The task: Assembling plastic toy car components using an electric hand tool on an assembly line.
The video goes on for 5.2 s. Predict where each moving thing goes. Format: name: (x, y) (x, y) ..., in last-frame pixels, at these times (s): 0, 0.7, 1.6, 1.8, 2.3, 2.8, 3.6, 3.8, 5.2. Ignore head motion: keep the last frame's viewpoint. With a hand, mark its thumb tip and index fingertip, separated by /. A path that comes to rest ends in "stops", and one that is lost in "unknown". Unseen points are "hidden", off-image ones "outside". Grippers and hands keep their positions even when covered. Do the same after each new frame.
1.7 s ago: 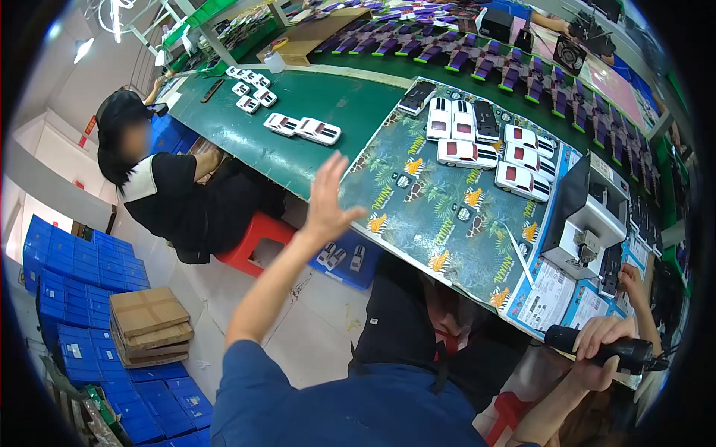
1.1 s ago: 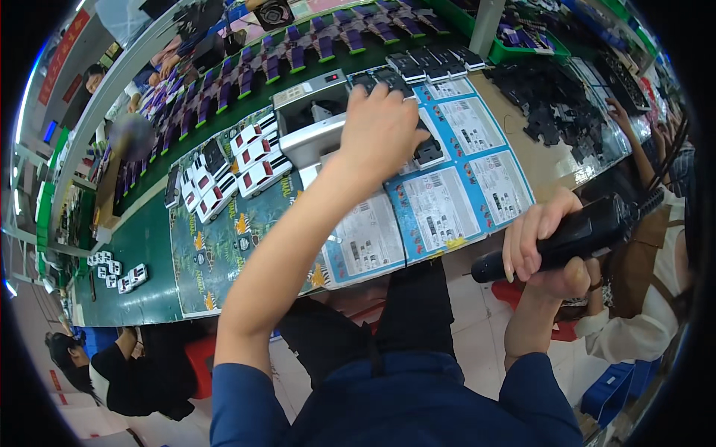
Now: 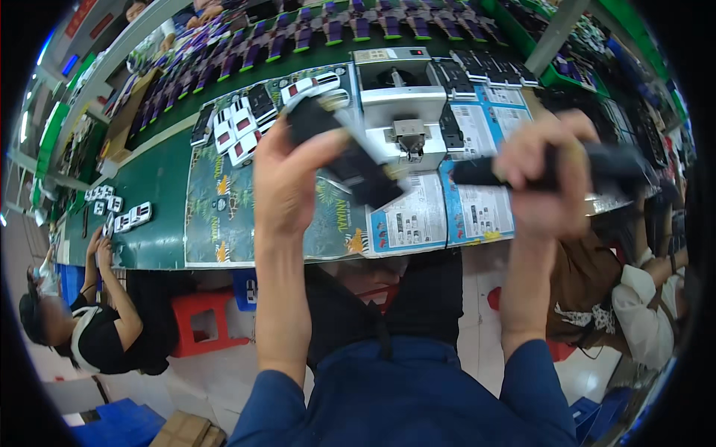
black electric screwdriver: (554, 170) (435, 83) (397, 171) (394, 167) (396, 175) (493, 114) (428, 199) (427, 207) (481, 189)
white toy car with black underside: (341, 151) (333, 215) (318, 220) (316, 217) (318, 224) (324, 216) (320, 211) (321, 214) (353, 217)
left hand: (334, 138)/(338, 110) (349, 199)/(354, 192) (363, 206)/(362, 196) (365, 210)/(364, 198) (369, 212)/(369, 201) (351, 219)/(337, 183) (346, 216)/(325, 167) (347, 215)/(325, 164) (322, 175)/(340, 173)
right hand: (557, 147)/(556, 129) (381, 74)/(399, 79) (359, 153)/(372, 153) (350, 159)/(369, 157) (373, 169)/(383, 163) (468, 79)/(474, 84) (423, 183)/(408, 182) (404, 204)/(401, 194) (431, 199)/(437, 194)

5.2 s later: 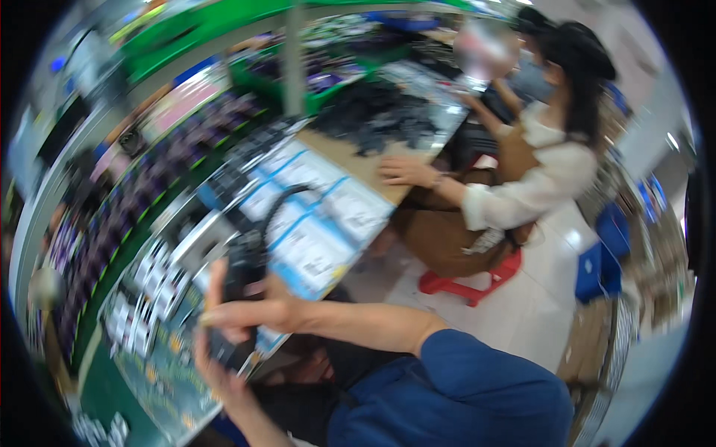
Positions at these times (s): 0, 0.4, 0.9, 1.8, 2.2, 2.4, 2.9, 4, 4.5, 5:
black electric screwdriver: (243, 285) (304, 259) (296, 246) (287, 250) (292, 251) (332, 229) (327, 218) (243, 237) (202, 239) (217, 251)
white toy car with black underside: (227, 344) (189, 360) (117, 419) stops
white toy car with black underside: hidden hidden hidden (255, 209) (252, 216) (257, 217) (256, 228) (182, 378) (196, 364) (201, 360)
left hand: (197, 328)/(208, 317) (228, 376)/(194, 339) (166, 358)/(146, 348) (246, 250)/(218, 229) (250, 255)/(225, 225) (256, 245)/(231, 215) (246, 231)/(243, 233) (212, 361)/(215, 353) (227, 333)/(229, 327) (230, 328)/(227, 321)
right hand: (212, 320)/(223, 309) (275, 279)/(273, 274) (279, 268)/(279, 261) (285, 288)/(289, 273) (290, 293)/(293, 274) (320, 279)/(312, 260) (314, 256)/(319, 248) (220, 233)/(224, 232) (172, 242)/(184, 242) (194, 248)/(201, 246)

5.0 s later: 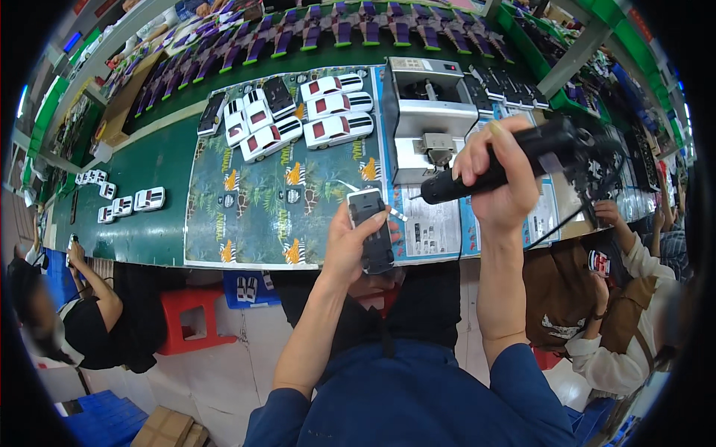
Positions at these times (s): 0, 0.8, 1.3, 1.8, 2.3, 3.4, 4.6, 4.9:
black electric screwdriver: (509, 160) (445, 195) (440, 191) (504, 183) (512, 143) (450, 223) (513, 255) (493, 256)
white toy car with black underside: (371, 231) (376, 241) (374, 242) (365, 233) (362, 238) (362, 233) (245, 198) (176, 198)
left hand: (381, 211)/(380, 202) (383, 216)/(382, 206) (384, 218)/(385, 207) (374, 223)/(372, 202) (373, 240)/(373, 202) (368, 232)/(364, 198) (260, 216)/(250, 179) (195, 202)/(185, 183)
right hand: (492, 134)/(491, 137) (386, 196)/(406, 187) (381, 207)/(402, 190) (490, 173)/(480, 157) (479, 115)/(487, 120) (398, 241)/(412, 231) (531, 259)/(514, 237) (517, 256)/(500, 236)

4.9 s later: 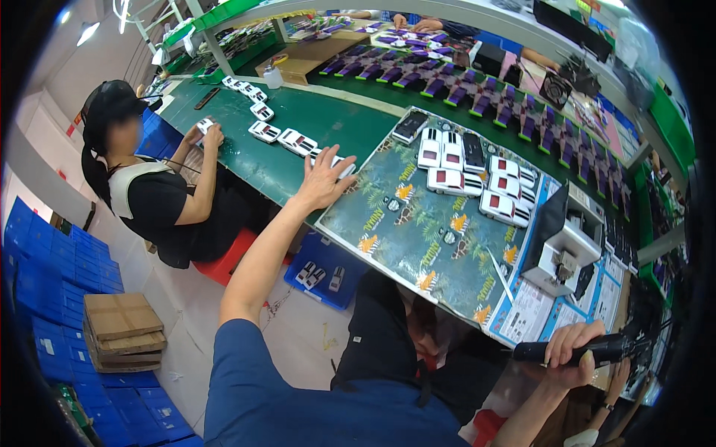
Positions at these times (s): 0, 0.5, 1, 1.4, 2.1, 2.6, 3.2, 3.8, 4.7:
black electric screwdriver: (573, 351) (579, 357) (613, 411) (622, 407) (614, 390) (610, 332) (613, 265) (605, 290) (576, 279)
white toy car with black underside: (584, 280) (584, 280) (584, 280) (566, 269) (534, 296) (473, 272) (478, 279) (486, 288) (488, 292)
left hand: (350, 178)/(351, 157) (349, 174)/(345, 152) (585, 310)/(595, 298) (574, 285)/(571, 251) (545, 276)/(549, 283) (486, 265)/(488, 257) (486, 268)/(489, 265) (495, 276)/(498, 270) (501, 285)/(503, 272)
right hand: (588, 355)/(582, 341) (580, 366)/(579, 353) (597, 428)/(605, 408) (609, 425)/(608, 401) (611, 400)/(609, 384) (629, 327)/(623, 322) (599, 240)/(602, 249) (606, 271)/(605, 272) (570, 267)/(571, 263)

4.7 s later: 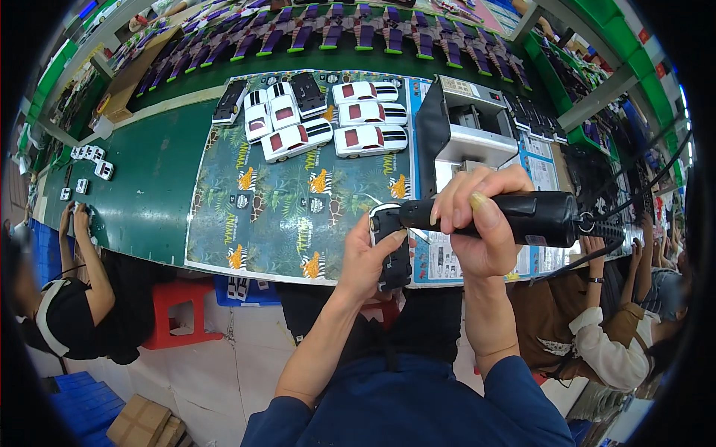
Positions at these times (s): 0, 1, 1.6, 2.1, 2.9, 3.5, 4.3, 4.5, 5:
black electric screwdriver: (492, 217) (550, 218) (539, 157) (531, 252) (521, 266) (517, 263) (549, 273) (535, 269) (523, 253)
white toy car with black underside: (390, 246) (372, 242) (365, 235) (373, 238) (386, 241) (394, 242) (385, 238) (346, 215) (155, 196)
left hand: (402, 232)/(399, 215) (368, 219)/(375, 209) (373, 235)/(350, 195) (380, 244)/(359, 195) (391, 245)/(370, 192) (394, 231)/(388, 209) (338, 192)/(396, 198) (370, 219)/(356, 183) (205, 212)/(162, 190)
right hand: (476, 204)/(477, 194) (544, 197)/(536, 198) (504, 135)/(511, 149) (528, 242)/(516, 237) (482, 268)/(487, 260) (470, 294)/(478, 263) (563, 285)/(550, 256) (554, 271)/(539, 251) (559, 237)/(548, 231)

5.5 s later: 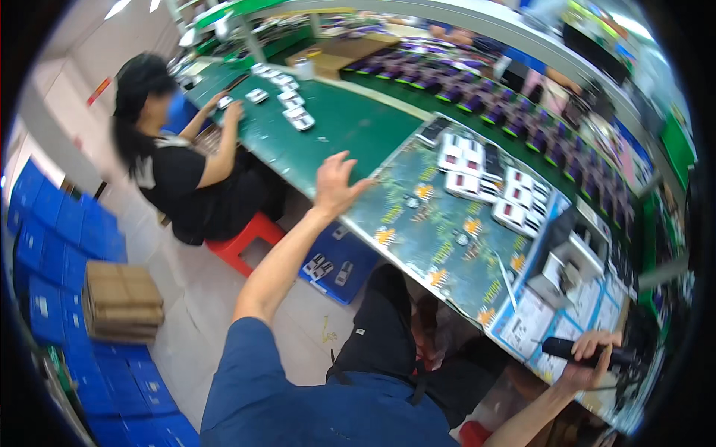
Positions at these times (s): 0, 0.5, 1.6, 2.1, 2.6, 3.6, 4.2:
black electric screwdriver: (587, 353) (616, 391) (627, 394) (626, 301) (611, 255) (578, 294) (570, 290)
white toy car with black underside: hidden (621, 266) (599, 245) (500, 259) (481, 288) (487, 300) (486, 301)
left hand: (368, 183)/(352, 162) (590, 294)/(601, 280) (599, 254)/(610, 238) (493, 237)/(495, 217) (488, 269)/(493, 269) (502, 293)/(505, 285) (499, 296)/(503, 289)
right hand: (607, 349)/(602, 345) (613, 398)/(613, 384) (618, 404)/(625, 386) (626, 278)/(626, 273) (598, 230)/(594, 240) (575, 276)/(572, 275) (554, 284)/(558, 275)

